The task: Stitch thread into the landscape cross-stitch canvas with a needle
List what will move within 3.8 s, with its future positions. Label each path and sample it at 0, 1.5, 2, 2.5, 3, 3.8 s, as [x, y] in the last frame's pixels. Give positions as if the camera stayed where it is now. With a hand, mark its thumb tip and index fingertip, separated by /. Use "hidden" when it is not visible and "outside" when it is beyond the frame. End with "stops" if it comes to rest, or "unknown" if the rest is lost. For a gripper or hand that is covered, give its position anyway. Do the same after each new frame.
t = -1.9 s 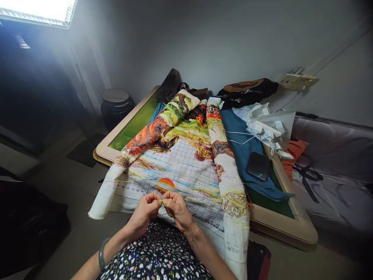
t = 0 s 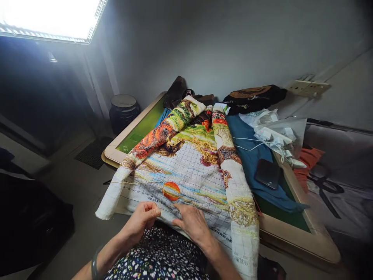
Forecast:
pale yellow embroidery thread: [166, 205] [71, 205] [110, 203] [116, 198] [143, 195] [130, 151]
left hand: [160, 207]/[152, 215] [58, 230]/[54, 237] [99, 206]/[98, 211] [90, 205]/[90, 207] [85, 201]/[85, 203] [76, 220]/[72, 223]
right hand: [177, 222]/[174, 209] [112, 222]/[99, 198] [134, 195]/[120, 182] [182, 171]/[180, 158] [175, 167]/[171, 156] [139, 142]/[134, 131]

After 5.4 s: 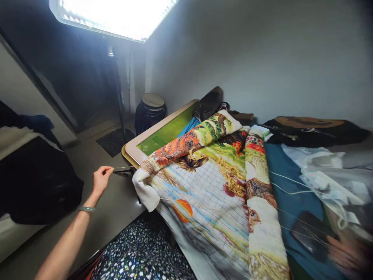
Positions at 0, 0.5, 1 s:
pale yellow embroidery thread: [172, 204] [162, 212] [143, 211]

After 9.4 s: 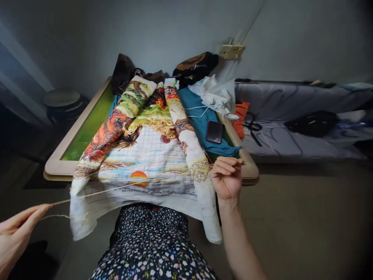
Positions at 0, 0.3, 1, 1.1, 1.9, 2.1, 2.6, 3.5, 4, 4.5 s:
pale yellow embroidery thread: [125, 187] [145, 204] [154, 182] [154, 180] [147, 177] [148, 177] [143, 179] [146, 178] [150, 161] [143, 160]
right hand: [240, 156]/[239, 163] [230, 145]/[229, 144] [153, 175]/[153, 164] [152, 175]/[152, 168] [148, 174]/[151, 179] [148, 174]/[150, 179] [146, 179]/[150, 183] [148, 176]/[150, 178] [158, 147]/[156, 147] [148, 147]/[145, 150]

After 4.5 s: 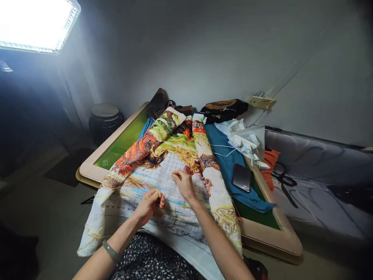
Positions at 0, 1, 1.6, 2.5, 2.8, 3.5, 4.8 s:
pale yellow embroidery thread: [167, 187] [162, 195] [162, 195] [164, 195] [164, 196] [162, 199] [161, 198]
left hand: [160, 191]/[160, 198] [161, 193]/[161, 198] [161, 193]/[161, 199] [164, 195]/[164, 201] [164, 194]/[164, 202] [160, 197]/[159, 197] [155, 199]/[162, 190]
right hand: [173, 174]/[169, 176] [165, 197]/[163, 201] [165, 197]/[164, 201] [166, 197]/[166, 201] [168, 198]/[167, 202] [170, 198]/[167, 204] [168, 196]/[164, 201]

